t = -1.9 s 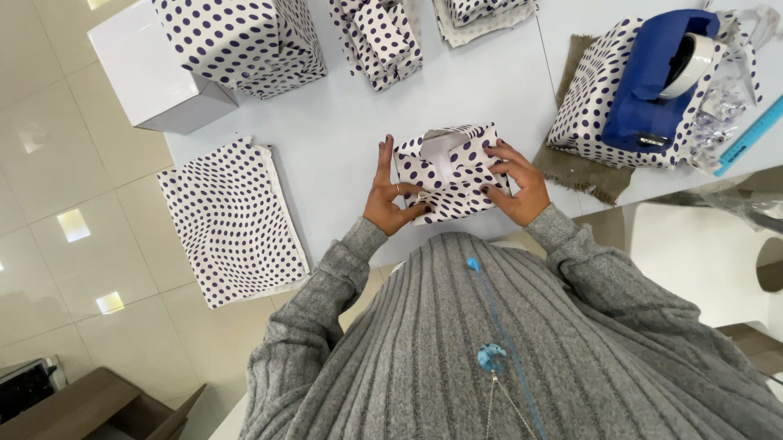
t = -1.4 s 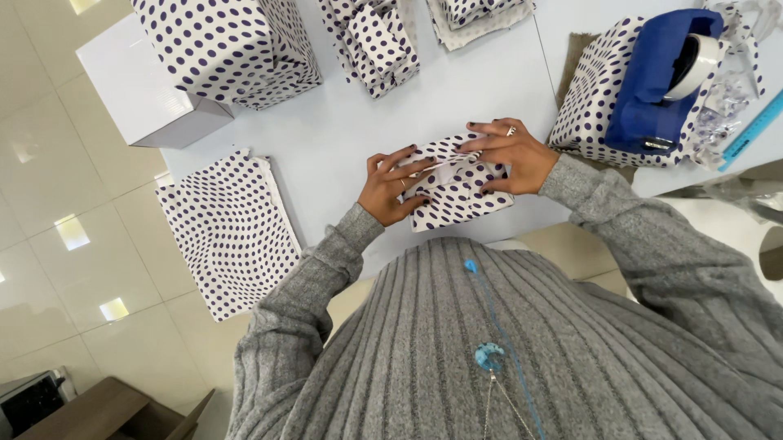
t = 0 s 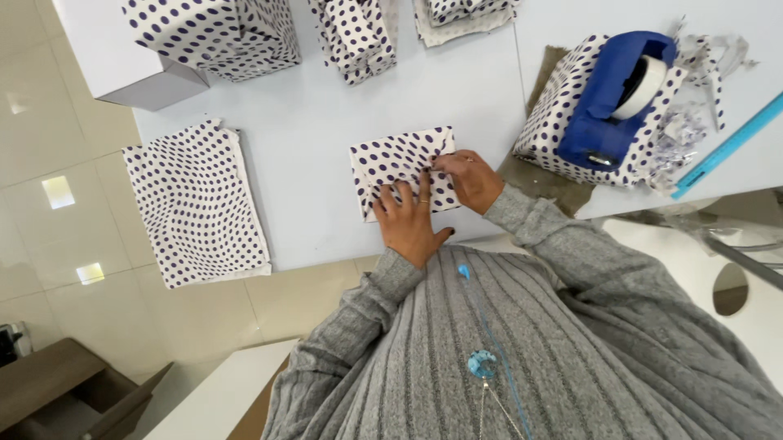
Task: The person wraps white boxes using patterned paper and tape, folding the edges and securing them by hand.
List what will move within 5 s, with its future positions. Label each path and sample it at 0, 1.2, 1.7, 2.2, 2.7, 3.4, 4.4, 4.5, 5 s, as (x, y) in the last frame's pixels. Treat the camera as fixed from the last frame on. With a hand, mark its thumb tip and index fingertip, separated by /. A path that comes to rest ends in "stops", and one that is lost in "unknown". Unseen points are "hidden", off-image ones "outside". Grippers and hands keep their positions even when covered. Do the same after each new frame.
piece of clear tape: hidden (593, 167) (581, 176) (568, 183) (572, 180) (493, 175) (402, 179) (407, 183) hidden
left hand: (447, 232)/(422, 173) (448, 225)/(432, 165) (446, 225)/(431, 167) (447, 226)/(429, 168) (448, 227)/(429, 168) (452, 225)/(432, 171) (459, 222)/(422, 183) (458, 224)/(410, 184) (392, 188)/(335, 164)
right hand: (443, 173)/(439, 171) (595, 186)/(600, 198) (576, 188)/(579, 181) (575, 185)/(573, 183) (577, 181)/(580, 175) (496, 174)/(490, 160) (414, 179)/(412, 179) (417, 177)/(418, 173) (433, 151)/(451, 128)

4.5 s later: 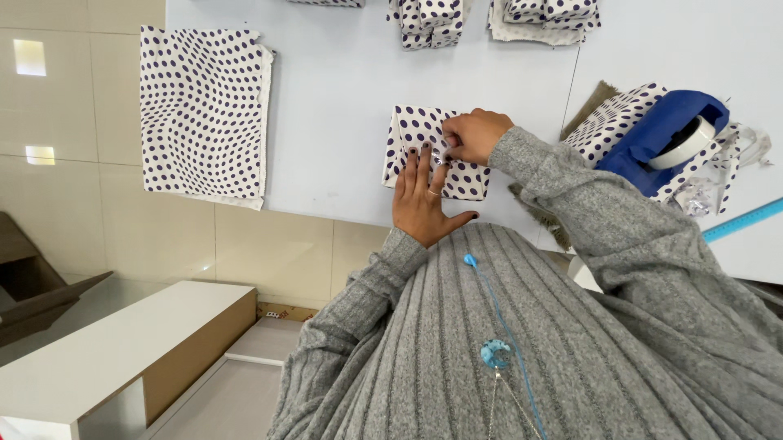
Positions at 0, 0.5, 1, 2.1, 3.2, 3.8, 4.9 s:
polka-dot wrapped box: (437, 153) (443, 149) (423, 160) (426, 162) (427, 163) (425, 161) (377, 90)
white cardboard box: outside outside outside outside outside (257, 82) (308, 47)
left hand: (477, 212)/(448, 155) (432, 152)/(381, 109) (390, 182)/(377, 181) outside outside (249, 133)/(249, 136) (271, 161)/(252, 102)
right hand: (453, 152)/(456, 149) (483, 129)/(506, 114) (488, 159)/(481, 149) (456, 182)/(457, 193) (455, 190)/(463, 188) (454, 183)/(471, 165) (393, 197)/(429, 138)

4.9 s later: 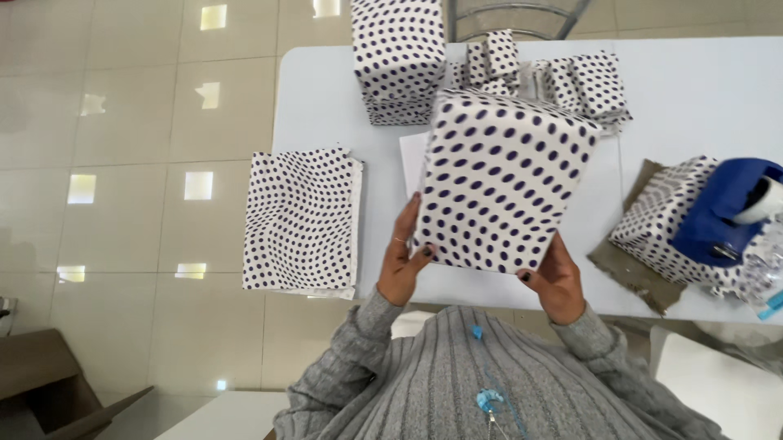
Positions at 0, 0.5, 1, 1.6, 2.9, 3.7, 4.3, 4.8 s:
polka-dot wrapped box: (502, 181) (301, 120) (314, 71) (292, 74) stops
white cardboard box: (414, 161) (414, 161) (414, 161) (423, 158) (590, 250) (552, 207) (388, 220) (393, 234)
polka-dot wrapping paper sheet: (302, 221) (302, 221) (302, 221) (284, 196) (436, 181) (384, 219) (360, 279) (362, 269)
left hand: (431, 244)/(415, 198) (268, 152)/(259, 141) (280, 105)/(270, 93) (341, 251)/(320, 213) (412, 219)/(404, 210) (395, 264)/(391, 267) (368, 344)/(355, 336) (334, 337)/(331, 334)
right hand: (519, 270)/(548, 215) (318, 151)/(332, 121) (331, 101)/(343, 81) (427, 170)/(454, 159) (632, 289)/(628, 269) (591, 249)/(573, 217) (406, 232)/(408, 201) (441, 186)/(454, 172)

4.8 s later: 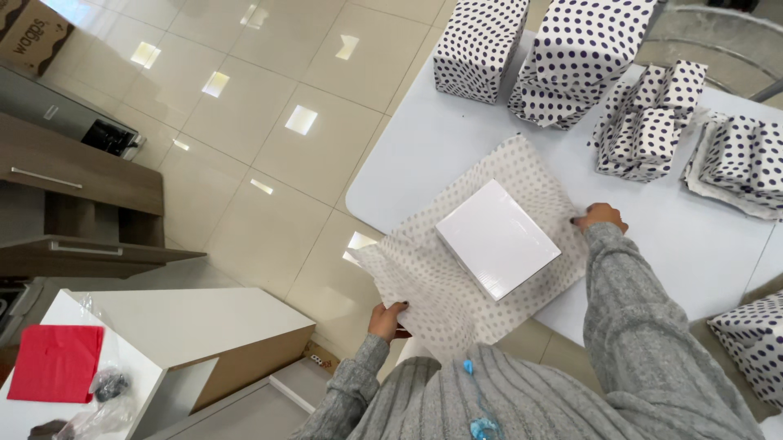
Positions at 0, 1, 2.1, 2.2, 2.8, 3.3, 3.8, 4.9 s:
white cardboard box: (498, 240) (546, 193) (534, 217) (537, 206) stops
polka-dot wrapping paper sheet: (471, 254) (532, 230) (532, 230) (532, 230) (534, 252) (555, 200) (544, 173) (530, 199)
left hand: (414, 301)/(406, 298) (466, 195)/(473, 198) (464, 214)/(466, 219) (449, 237)/(462, 222) (426, 249)/(431, 247) (474, 175)/(473, 175) (497, 240)/(518, 215) (504, 250)/(526, 227)
right hand: (574, 216)/(592, 210) (601, 222)/(584, 226) (563, 268)/(564, 263) (558, 298)/(559, 273) (573, 321)/(571, 317) (574, 253)/(594, 238) (523, 241)/(556, 204) (591, 158)/(593, 161)

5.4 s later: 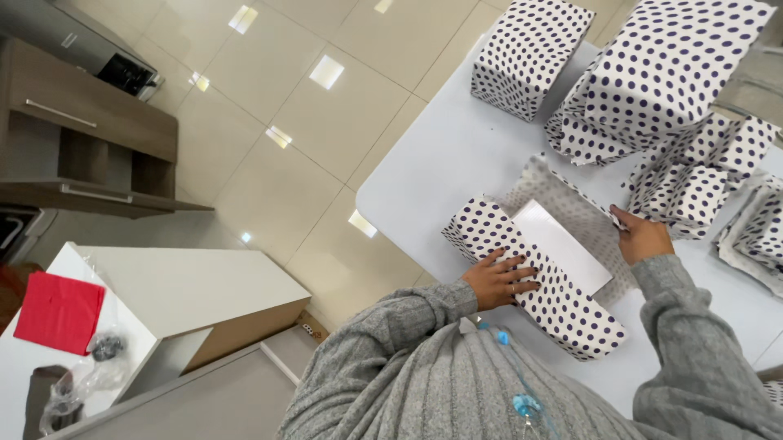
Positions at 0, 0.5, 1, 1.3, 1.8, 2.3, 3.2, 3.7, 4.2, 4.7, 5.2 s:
polka-dot wrapping paper sheet: (544, 263) (538, 258) (539, 256) (542, 256) (549, 268) (617, 302) (657, 320) stops
piece of clear tape: hidden hidden hidden hidden hidden hidden outside outside outside (692, 425) (675, 332)
left hand: (519, 302)/(540, 285) (532, 299)/(548, 277) (532, 296)/(545, 267) (535, 301)/(545, 271) (521, 313)/(545, 288) (596, 347)/(617, 319) (644, 369)/(664, 341) (640, 365)/(659, 337) (641, 367)/(659, 337) (643, 368)/(667, 337) (636, 364)/(682, 327)
right hand: (628, 232)/(612, 206) (566, 262)/(553, 237) (553, 261)/(547, 239) (550, 276)/(546, 255) (548, 318)/(550, 297) outside outside outside outside (689, 425)/(687, 426) (683, 336)/(675, 339)

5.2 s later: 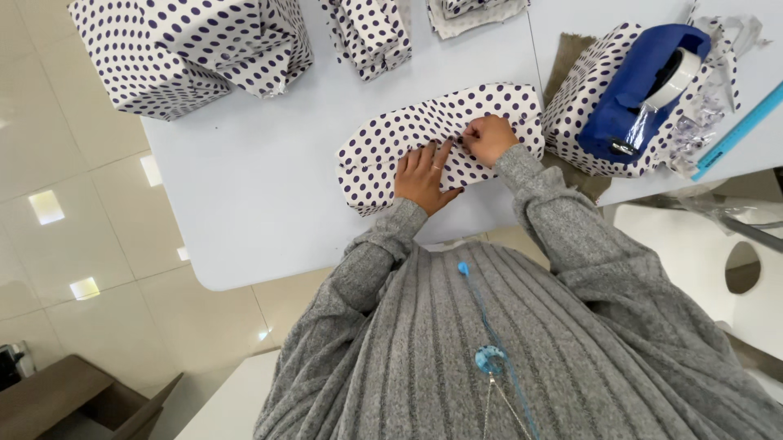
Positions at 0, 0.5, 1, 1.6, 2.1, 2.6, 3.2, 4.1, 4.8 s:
piece of clear tape: hidden hidden hidden (635, 136) (614, 179) (597, 181) (582, 174) (441, 184) (404, 155)
left hand: (462, 187)/(448, 138) (461, 201)/(457, 141) (472, 173)/(464, 130) (594, 141)/(601, 122) (593, 139)/(599, 120) (594, 139)/(600, 120) (592, 141)/(598, 121) (425, 179)/(434, 184) (388, 166)/(396, 178)
right hand: (463, 136)/(463, 142) (481, 192)/(503, 199) (596, 155)/(590, 150) (629, 147)/(632, 142) (607, 194)/(607, 193) (594, 187)/(597, 184) (569, 178)/(585, 170) (455, 189)/(453, 177) (419, 150)/(414, 136)

